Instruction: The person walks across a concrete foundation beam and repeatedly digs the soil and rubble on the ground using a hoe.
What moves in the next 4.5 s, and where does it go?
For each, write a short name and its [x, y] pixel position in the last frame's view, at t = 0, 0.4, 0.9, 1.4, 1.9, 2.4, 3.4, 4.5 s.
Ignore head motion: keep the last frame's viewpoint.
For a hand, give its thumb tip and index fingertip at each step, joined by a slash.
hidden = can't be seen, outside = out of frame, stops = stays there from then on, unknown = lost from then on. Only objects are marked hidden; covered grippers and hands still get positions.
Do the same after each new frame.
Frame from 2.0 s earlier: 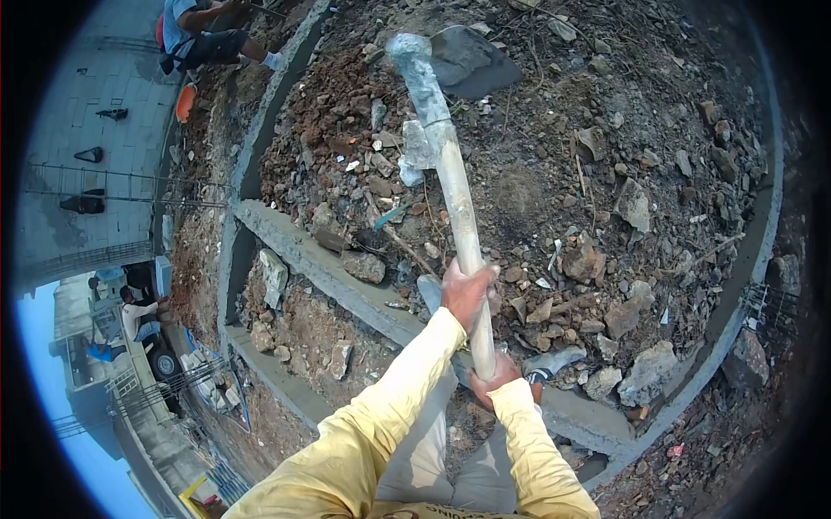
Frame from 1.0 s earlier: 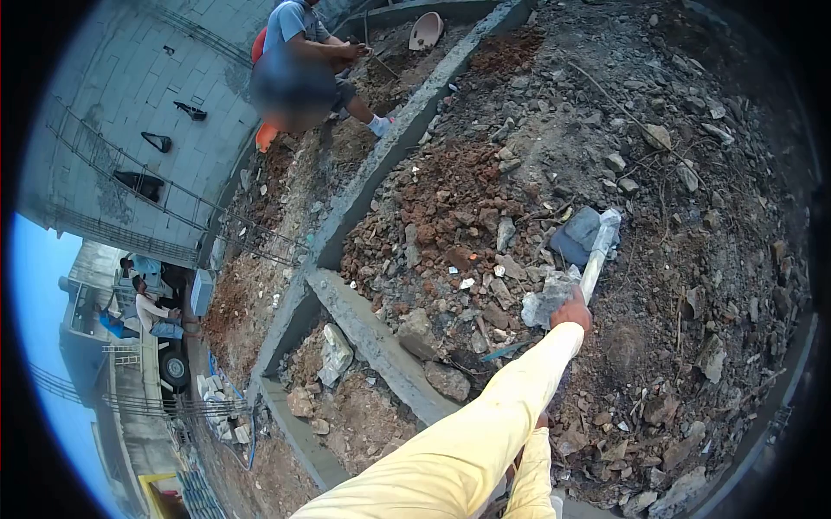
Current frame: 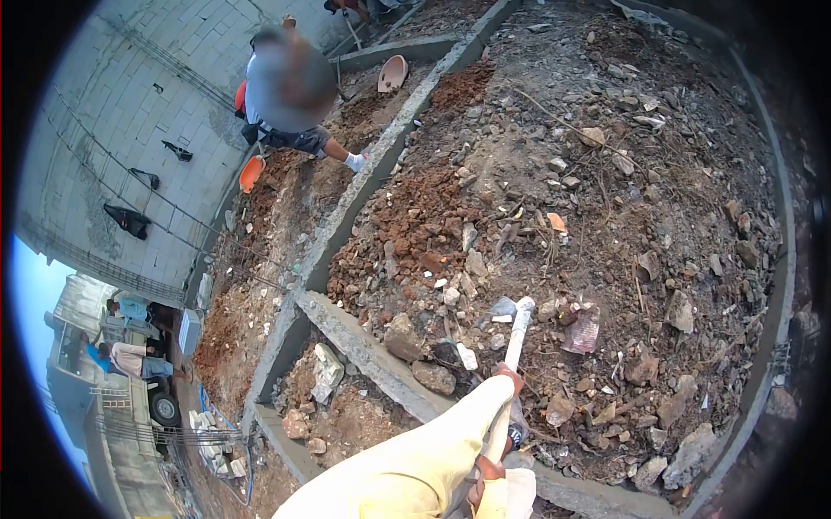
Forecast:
long-handled hoe: [513, 353] [504, 376] [480, 367] [481, 359] [466, 357] [481, 367] [487, 364] [491, 371]
left hand: [504, 377]/[501, 377] [504, 412]/[485, 404] [348, 484]/[348, 484] [337, 455]/[335, 457] [316, 431]/[319, 427] [336, 431]/[335, 428] [349, 447]/[353, 440] [326, 417]/[324, 418]
right hand: [479, 447]/[481, 443] [480, 444]/[486, 439] [457, 399]/[468, 402] [467, 406]/[478, 407] [449, 407]/[462, 407] [461, 405]/[467, 405] stops

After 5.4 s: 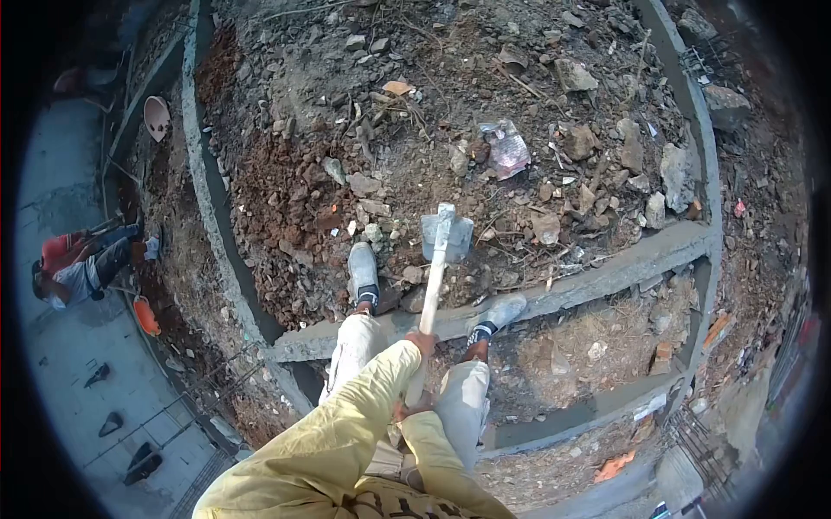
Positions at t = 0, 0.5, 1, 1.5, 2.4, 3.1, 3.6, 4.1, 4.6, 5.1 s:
long-handled hoe: [435, 283] [380, 125] [446, 224] [438, 282] [443, 209] [445, 270] [476, 181] [483, 286] [413, 250] [416, 260]
pink and silver plastic wrapper: [506, 149] [506, 149] [506, 149] [506, 149] [506, 149] [506, 149] [506, 149] [517, 214] stops
left hand: [437, 341]/[427, 336] [394, 152]/[375, 145] [451, 245]/[439, 244] [451, 308]/[442, 307] [452, 232]/[435, 223] [460, 295]/[448, 289] [481, 218]/[465, 210] [491, 319]/[480, 321] [442, 287]/[434, 284] [428, 284]/[413, 281]
right hand: [399, 399]/[415, 387] [369, 217]/[386, 207] [444, 348]/[455, 340] [425, 408]/[422, 407] [446, 332]/[465, 323] [447, 400]/[461, 392] [478, 282]/[495, 272] [468, 395]/[489, 384] [447, 379]/[459, 363] [416, 374]/[433, 362]

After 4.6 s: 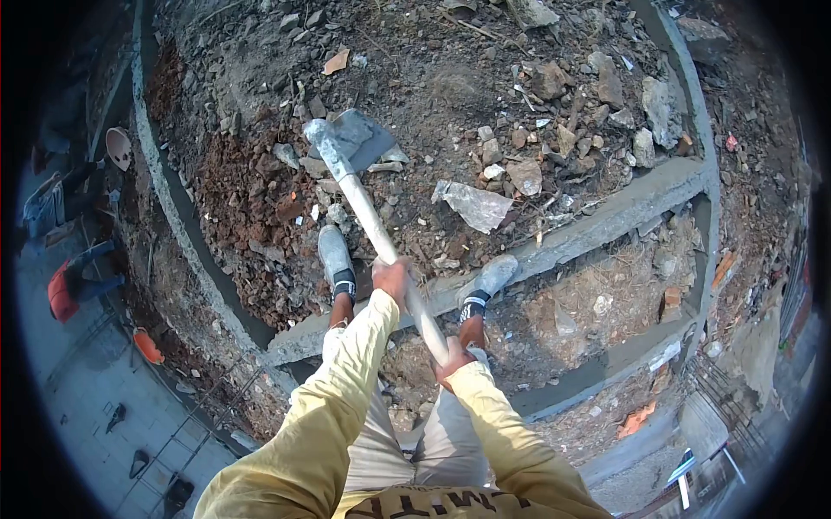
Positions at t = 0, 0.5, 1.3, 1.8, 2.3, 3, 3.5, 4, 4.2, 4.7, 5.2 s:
long-handled hoe: [370, 223] [380, 235] [335, 216] [337, 238] [378, 309] [423, 262] [372, 236] [421, 285] [425, 252] [509, 223] [482, 234]
pink and silver plastic wrapper: [474, 205] [474, 205] [474, 205] [474, 205] [474, 205] [474, 205] [474, 205] [474, 205] [474, 205] [528, 189] [478, 170]
left hand: [409, 260]/[401, 258] [397, 258]/[380, 258] [363, 253]/[349, 248] [357, 259]/[342, 260] [394, 337]/[376, 332] [433, 305]/[416, 295] [405, 273]/[387, 267] [431, 315]/[412, 306] [440, 294]/[422, 286] [514, 249]/[499, 246] [522, 271]/[510, 270]
right hand: [434, 363]/[445, 344] [401, 361]/[419, 344] [378, 357]/[390, 340] [375, 351]/[387, 334] [388, 415]/[399, 400] [410, 402]/[423, 389] [417, 368]/[429, 353] [418, 404]/[427, 393] [429, 388]/[437, 375] [521, 347]/[529, 332] [541, 361]/[547, 345]

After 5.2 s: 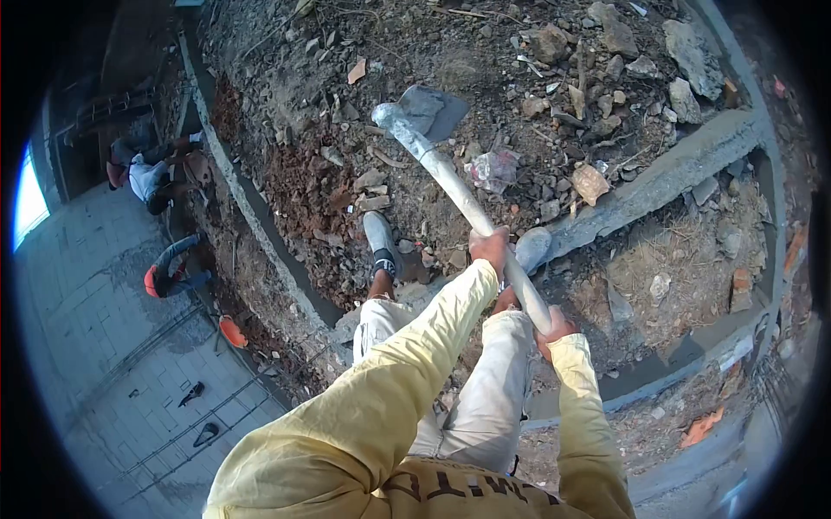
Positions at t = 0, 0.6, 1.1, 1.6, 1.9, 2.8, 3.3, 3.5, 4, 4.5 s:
long-handled hoe: [461, 197] [389, 200] [308, 173] [243, 137] [251, 175] [310, 279] [198, 158] [228, 130] [251, 135] [259, 163]
left hand: [504, 231]/[495, 232] [416, 239]/[413, 239] [310, 202]/[316, 203] [259, 149]/[252, 149] [272, 186]/[265, 184] [320, 308]/[315, 299] [203, 178]/[199, 168] [237, 154]/[232, 144] [267, 144]/[269, 141] [278, 157]/[279, 157]
right hand: [537, 331]/[547, 314] [406, 289]/[419, 270] [300, 283]/[320, 274] [257, 193]/[268, 182] [263, 247]/[278, 234] [298, 354]/[311, 349] [226, 217]/[235, 206] [236, 192]/[247, 183] [221, 197]/[238, 195] [240, 234]/[257, 230]

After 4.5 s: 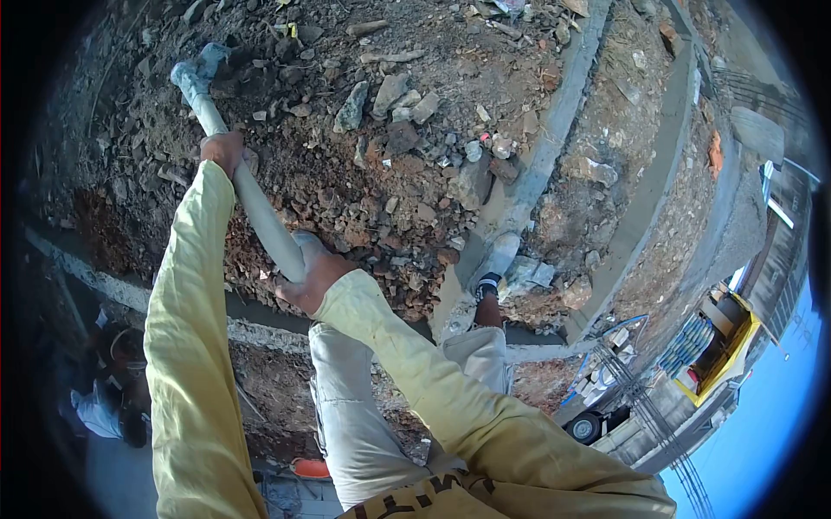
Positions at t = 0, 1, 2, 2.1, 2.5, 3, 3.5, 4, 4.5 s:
long-handled hoe: [218, 136] [418, 300] [409, 279] [417, 279] [337, 137] [323, 85] [447, 238] [444, 220] [419, 58]
left hand: [235, 136]/[233, 143] [434, 312]/[418, 311] [424, 294]/[401, 295] [434, 304]/[413, 303] [390, 181]/[360, 174] [341, 127]/[325, 110] [462, 255]/[442, 254] [470, 248]/[461, 247] [417, 106]/[398, 91]
right hand: [285, 292]/[309, 256] [491, 417]/[497, 399] [464, 411]/[461, 399] [469, 417]/[456, 413] [414, 349]/[409, 325] [359, 253]/[366, 236] [483, 378]/[485, 370] [462, 402]/[464, 375] [448, 191]/[450, 175]

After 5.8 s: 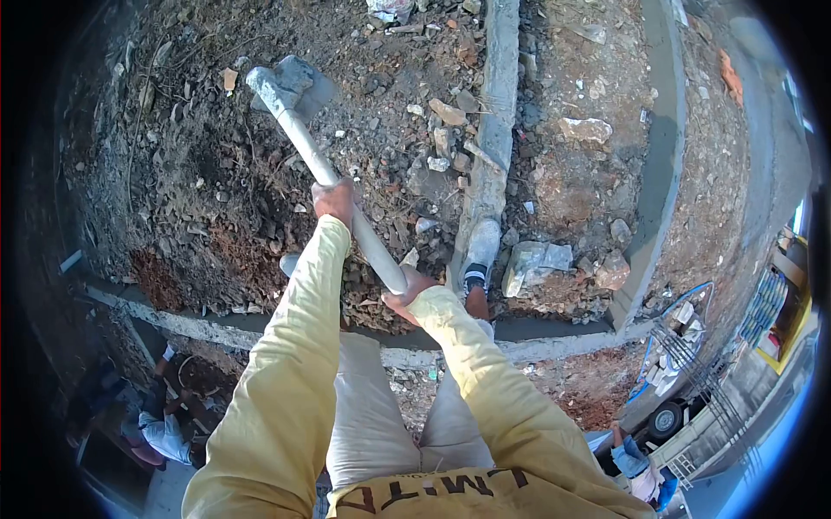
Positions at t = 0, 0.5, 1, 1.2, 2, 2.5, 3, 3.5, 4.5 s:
long-handled hoe: [318, 166] [343, 239] [340, 254] [305, 222] [309, 213] [312, 221] [306, 227] [164, 234] [337, 278]
short wooden stick: [483, 154] [483, 154] [483, 154] [483, 154] [457, 228] [640, 282] hidden hidden hidden
left hand: [352, 184]/[340, 188] [375, 259]/[364, 259] [370, 281]/[360, 283] [326, 254]/[316, 251] [329, 247]/[320, 242] [337, 237]/[332, 239] [324, 237]/[317, 236] [179, 235]/[172, 243] [365, 304]/[349, 298]
right hand: [390, 304]/[400, 287] [405, 366]/[420, 349] [411, 367]/[417, 351] [452, 241]/[463, 236] [455, 261]/[456, 250] [639, 299]/[651, 280] [365, 355]/[377, 337] [221, 297]/[228, 274] [379, 401]/[386, 409]

